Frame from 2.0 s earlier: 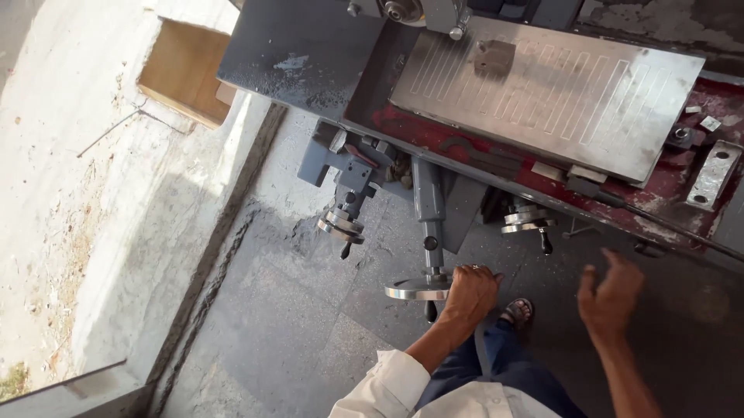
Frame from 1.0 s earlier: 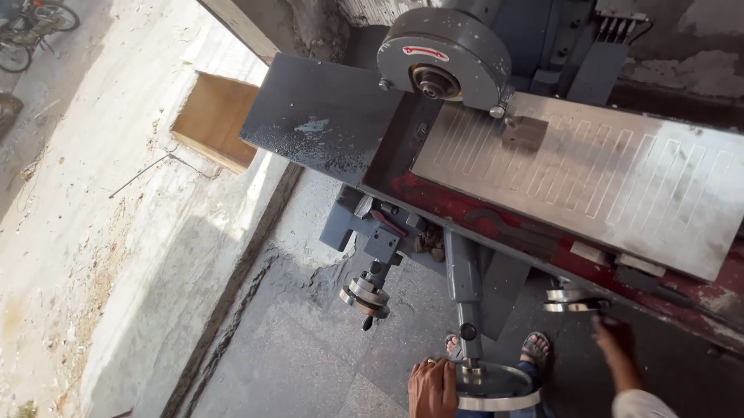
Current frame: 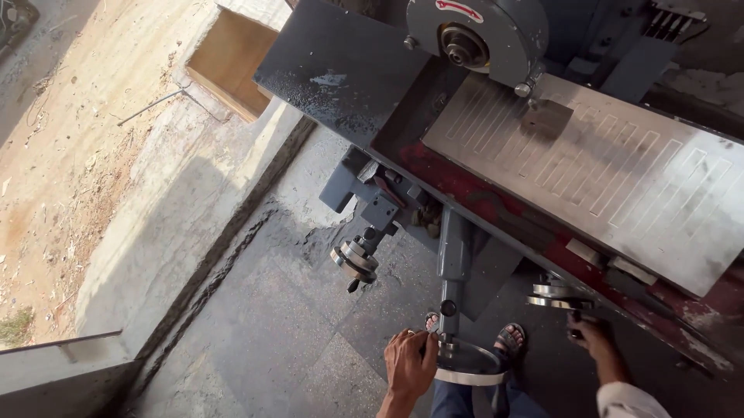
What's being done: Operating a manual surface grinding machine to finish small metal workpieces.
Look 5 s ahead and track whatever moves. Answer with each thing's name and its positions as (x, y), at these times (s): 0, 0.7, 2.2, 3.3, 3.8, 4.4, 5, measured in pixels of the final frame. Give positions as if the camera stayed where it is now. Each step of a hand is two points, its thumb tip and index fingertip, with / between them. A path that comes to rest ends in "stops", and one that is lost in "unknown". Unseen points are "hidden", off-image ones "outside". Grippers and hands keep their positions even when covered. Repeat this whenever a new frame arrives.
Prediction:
large chrome-rimmed handwheel: (457, 361) (458, 356) (464, 359) (456, 355) (457, 358) (462, 365) (468, 377)
small chrome handwheel with black handle: (559, 298) (560, 296) (564, 298) (561, 296) (567, 299) (564, 298) (574, 304)
left hand: (431, 328)/(427, 344) (431, 332)/(422, 352) (444, 352)/(392, 353) (455, 374)/(482, 366) (461, 374)/(472, 368) (389, 339)/(403, 372) (425, 347)/(442, 358)
right hand: (561, 311)/(560, 310) (556, 313)/(555, 315) (568, 319)/(562, 325) (580, 317)/(570, 324) (572, 313)/(570, 316) (568, 322)/(561, 325) (580, 323)/(577, 331)

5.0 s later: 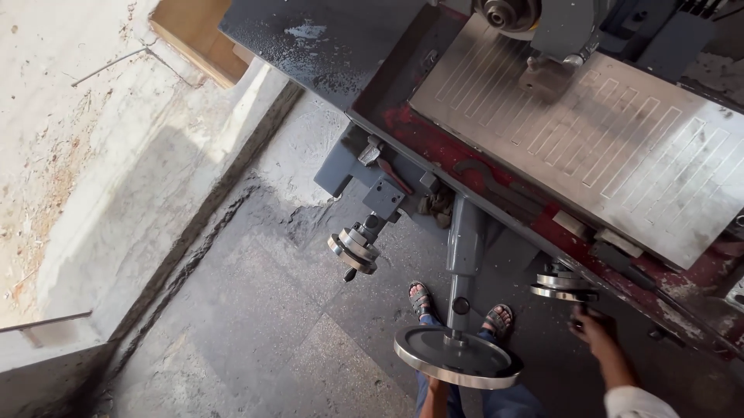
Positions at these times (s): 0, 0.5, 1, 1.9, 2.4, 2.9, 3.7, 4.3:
large chrome-rimmed handwheel: (457, 356) (475, 354) stops
small chrome handwheel with black handle: (352, 253) (367, 246) (359, 255) (361, 252) (366, 244) (365, 241) (365, 241) (372, 255)
small chrome handwheel with black handle: (564, 288) (579, 290) (575, 287) (576, 289) (581, 288) (579, 285) (576, 290) (592, 300)
left hand: (414, 328)/(430, 339) (360, 272)/(350, 260) (345, 263)/(342, 262) (355, 273)/(357, 274) (363, 266)/(365, 264) (373, 260)/(375, 261) (375, 263)/(377, 261) (385, 304)/(385, 297)
right hand: (569, 306)/(565, 314) (557, 304)/(556, 309) (553, 305)/(547, 310) (593, 313)/(588, 317) (561, 301)/(556, 309) (572, 312)/(566, 311) (593, 317)/(587, 322) (572, 315)/(567, 322)

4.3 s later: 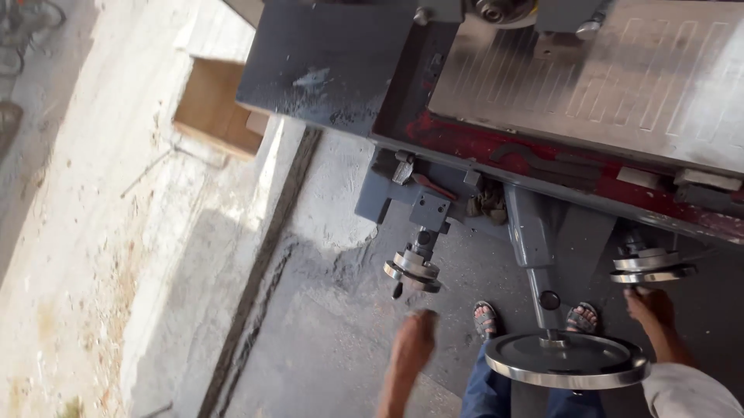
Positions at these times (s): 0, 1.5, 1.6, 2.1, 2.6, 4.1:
large chrome-rimmed handwheel: (565, 360) (564, 364) (564, 361) (565, 359) (547, 358) (547, 358)
small chrome handwheel with black handle: (413, 274) (413, 274) (413, 274) (413, 274) (413, 274) (398, 275)
small chrome handwheel with black handle: (651, 269) (650, 274) (650, 274) (650, 274) (650, 274) (627, 265)
left hand: (435, 323)/(433, 316) (608, 395)/(586, 378) (604, 395)/(578, 378) (587, 399)/(568, 373) (374, 253)/(381, 261) (396, 285)/(401, 278)
right hand: (635, 290)/(633, 300) (657, 340)/(624, 354) (654, 340)/(621, 355) (656, 339)/(620, 351) (692, 265)/(683, 274) (629, 274)/(657, 268)

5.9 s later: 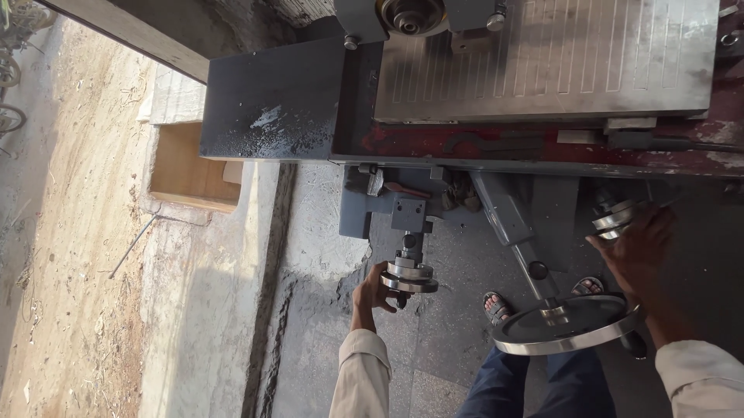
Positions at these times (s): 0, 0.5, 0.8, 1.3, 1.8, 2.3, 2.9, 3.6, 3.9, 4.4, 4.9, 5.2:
left hand: (382, 263)/(394, 271) (384, 266)/(396, 277) (438, 300)/(433, 291) (439, 305)/(430, 286) (407, 300)/(406, 288) (438, 306)/(421, 282) (422, 302)/(419, 297) (430, 302)/(420, 293) (423, 303)/(409, 292) (425, 304)/(417, 292) (404, 294)/(403, 287) (406, 301)/(394, 293)
right hand: (590, 239)/(653, 205) (604, 234)/(652, 187) (609, 242)/(654, 195) (605, 243)/(659, 205) (607, 245)/(665, 197) (604, 243)/(643, 196) (603, 245)/(652, 199) (602, 244)/(622, 215) (596, 245)/(645, 212) (606, 250)/(631, 213) (609, 245)/(635, 207) (610, 243)/(627, 214)

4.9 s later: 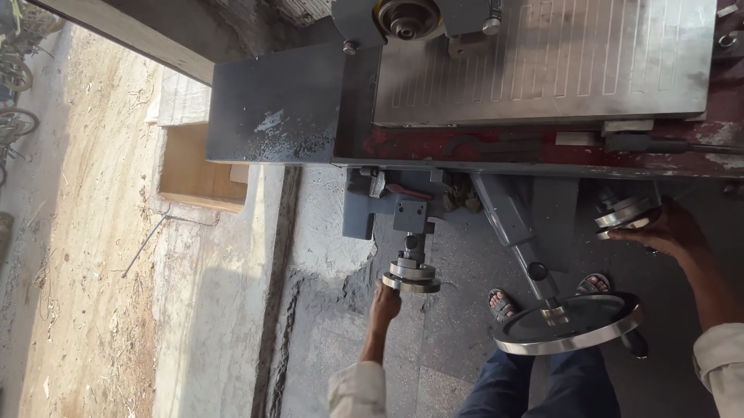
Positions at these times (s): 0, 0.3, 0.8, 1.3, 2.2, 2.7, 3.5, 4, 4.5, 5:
small chrome handwheel with black handle: (627, 218) (628, 211) (615, 208) (617, 214) (614, 222) (611, 221) (605, 221) (618, 218) stops
left hand: (405, 289)/(404, 282) (407, 296)/(395, 288) (406, 294)/(402, 282) (400, 292)/(394, 284) (410, 293)/(409, 286) (424, 306)/(412, 290) (400, 293)/(398, 284) (414, 299)/(409, 288) (404, 291)/(398, 283) (404, 296)/(395, 290)
right hand: (609, 236)/(635, 198) (610, 235)/(627, 205) (616, 223)/(619, 205) (611, 231)/(622, 212) (604, 242)/(626, 210) (606, 243)/(622, 209) (597, 245)/(632, 206) (628, 236)/(688, 221) (582, 279)/(586, 272) (586, 277)/(587, 268)

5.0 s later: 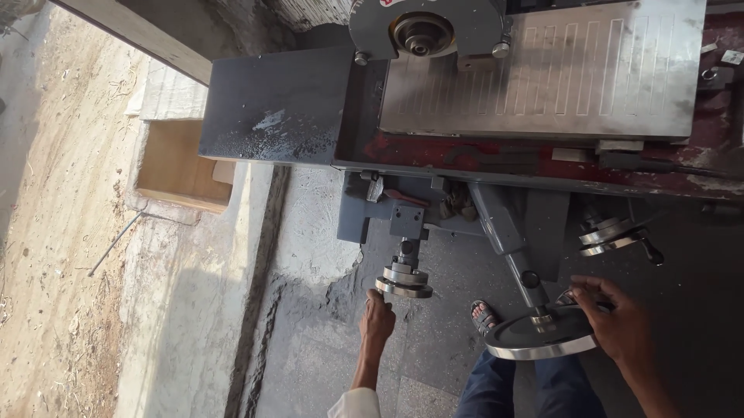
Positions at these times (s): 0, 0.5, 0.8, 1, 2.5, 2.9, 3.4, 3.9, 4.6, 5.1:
large chrome-rimmed handwheel: (551, 332) (550, 333) (549, 335) (548, 333) (493, 345) (519, 351) (536, 353) (494, 335) (485, 355) (491, 343)
small chrome handwheel with black handle: (405, 286) (403, 286) (402, 287) (401, 285) (372, 297) stops
small dark metal block: (477, 63) (477, 63) (477, 63) (477, 63) (477, 63) (477, 63) (477, 63) (468, 71) (726, 48) hidden
long dark magnetic chuck lever: (680, 168) (680, 168) (680, 168) (680, 168) (706, 213) (365, 166) (500, 195) (490, 170) stops
left hand: (394, 307)/(384, 300) (396, 301)/(393, 291) (392, 302)/(389, 297) (419, 307)/(414, 294) (432, 333)/(449, 346) (532, 333)/(541, 346) (475, 377)/(482, 392) (490, 339)/(490, 372) (531, 329)/(518, 330) (430, 356)/(429, 345)
right hand: (575, 292)/(575, 284) (577, 294)/(578, 281) (575, 294)/(576, 282) (579, 295)/(580, 281) outside (352, 154)/(389, 148) (426, 186)/(437, 177) (469, 91)/(477, 51) (718, 58)/(734, 25) unknown

